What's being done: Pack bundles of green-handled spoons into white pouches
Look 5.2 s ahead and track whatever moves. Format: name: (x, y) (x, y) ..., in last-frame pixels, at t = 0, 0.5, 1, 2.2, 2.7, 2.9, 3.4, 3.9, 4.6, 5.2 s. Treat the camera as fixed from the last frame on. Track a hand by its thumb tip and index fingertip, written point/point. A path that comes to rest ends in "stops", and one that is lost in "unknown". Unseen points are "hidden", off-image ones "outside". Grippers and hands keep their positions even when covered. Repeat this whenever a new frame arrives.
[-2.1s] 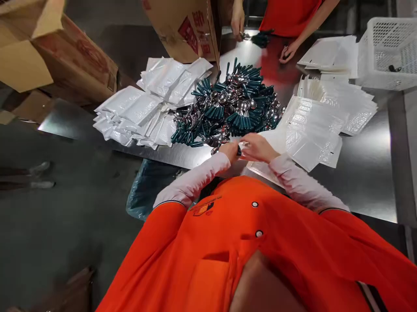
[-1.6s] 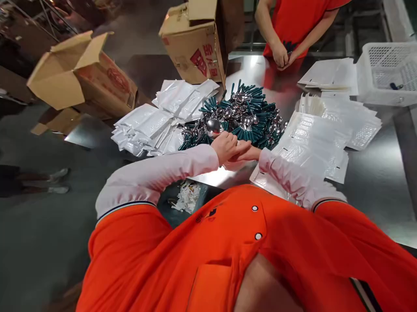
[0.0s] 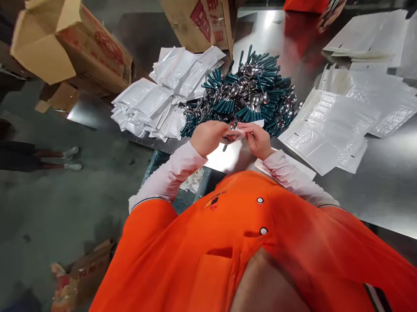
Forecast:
white padded pouch: (240, 144) (237, 158) (241, 152) (247, 157) (214, 125) (164, 100) (140, 99) stops
bundle of green-handled spoons: hidden hidden hidden hidden hidden hidden hidden (252, 113) (262, 114) (263, 112)
left hand: (223, 132)/(226, 133) (241, 142)/(239, 138) (197, 112)/(206, 121) (242, 145)/(242, 143) (204, 141)/(200, 129) (157, 113)/(149, 100) (141, 121)/(136, 118) (210, 124)/(213, 119) (249, 121)/(257, 124) (245, 117)/(250, 122)
right hand: (243, 139)/(238, 140) (237, 143)/(235, 142) (248, 140)/(248, 139) (249, 141)/(251, 144) (244, 135)/(245, 134) (242, 148)/(243, 147) (254, 160)/(260, 159) (253, 165)/(260, 158) (260, 165)/(267, 162) (261, 164)/(267, 161)

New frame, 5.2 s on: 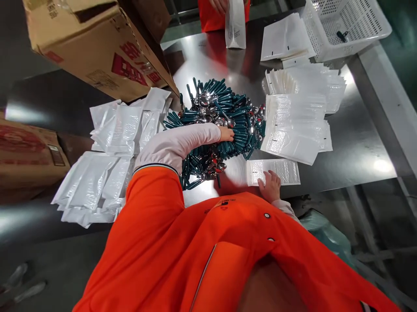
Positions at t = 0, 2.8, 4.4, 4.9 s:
bundle of green-handled spoons: (237, 132) (237, 192) (207, 204) (239, 194)
left hand: (221, 142)/(228, 144) (250, 199)/(243, 191) (197, 190)/(202, 194) (246, 194)/(244, 194)
right hand: (260, 179)/(263, 172) (243, 177)/(235, 179) (224, 196)/(224, 197) (241, 198)/(233, 175)

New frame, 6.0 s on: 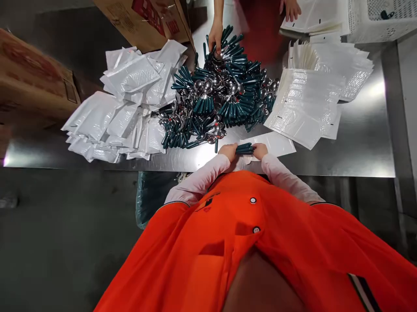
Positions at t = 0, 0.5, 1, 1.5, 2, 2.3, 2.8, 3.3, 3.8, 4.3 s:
white padded pouch: (270, 146) (271, 148) (276, 142) (254, 151) (234, 149) (235, 152) (240, 143) (242, 148) (235, 146) (239, 145)
bundle of green-handled spoons: (241, 150) (237, 150) (235, 146) (217, 115) (229, 127) (233, 138) hidden hidden hidden hidden
white adhesive backing strip: hidden hidden hidden hidden hidden hidden hidden hidden (208, 117) (218, 153)
left hand: (235, 153)/(234, 149) (238, 151)/(237, 148) (235, 147)/(236, 143) (239, 123)/(235, 124) (235, 112)/(236, 109) unknown
right hand: (251, 152)/(250, 150) (250, 150)/(248, 148) (243, 147)/(242, 146) (235, 145)/(235, 137) (222, 144)/(222, 126) (235, 138)/(232, 132) (248, 142)/(238, 138) (242, 129)/(237, 129) (237, 137)/(239, 143) (248, 133)/(247, 131)

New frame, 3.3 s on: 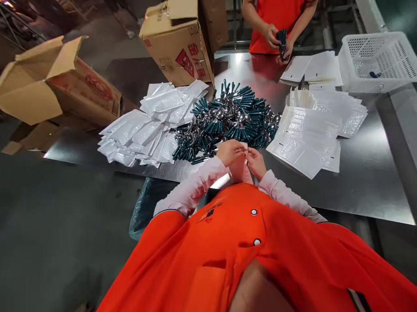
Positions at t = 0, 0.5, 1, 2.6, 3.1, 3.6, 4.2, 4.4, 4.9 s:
white padded pouch: (242, 166) (236, 164) (240, 164) hidden (167, 146) stops
bundle of green-handled spoons: hidden hidden hidden hidden hidden (201, 160) (204, 174) stops
white adhesive backing strip: hidden (215, 136) (220, 169) hidden (173, 199) hidden hidden hidden hidden
left hand: (244, 151)/(245, 149) (209, 124)/(208, 130) (237, 154)/(232, 155) unknown
right hand: (243, 149)/(240, 149) (238, 156)/(241, 162) (248, 153)/(248, 152) unknown

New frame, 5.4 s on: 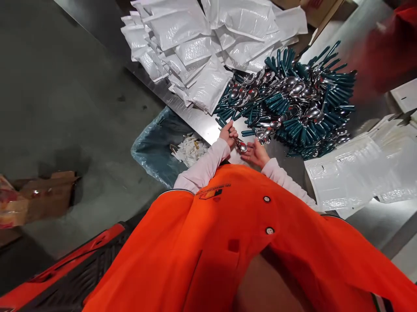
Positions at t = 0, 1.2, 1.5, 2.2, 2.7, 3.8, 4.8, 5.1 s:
left hand: (234, 118)/(232, 128) (231, 115)/(233, 130) (229, 118)/(230, 130) (239, 121)/(233, 135) (228, 120)/(229, 132) (241, 129)/(235, 143) (238, 129)/(237, 138) (247, 137)/(243, 138)

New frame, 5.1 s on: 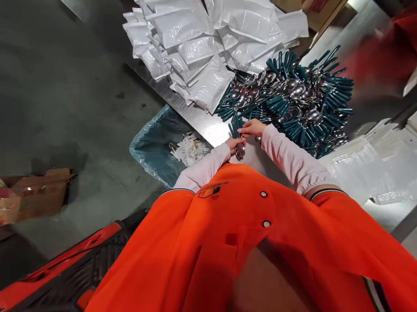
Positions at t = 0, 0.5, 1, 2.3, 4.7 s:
bundle of green-handled spoons: (238, 140) (232, 142) (228, 139) (254, 130) (263, 155)
left hand: (248, 137)/(244, 138) (239, 135)/(236, 138) (235, 134)/(230, 140) unknown
right hand: (237, 130)/(244, 131) (255, 133)/(254, 129) (243, 137)/(248, 135) (240, 129)/(259, 111) (275, 166)/(273, 163)

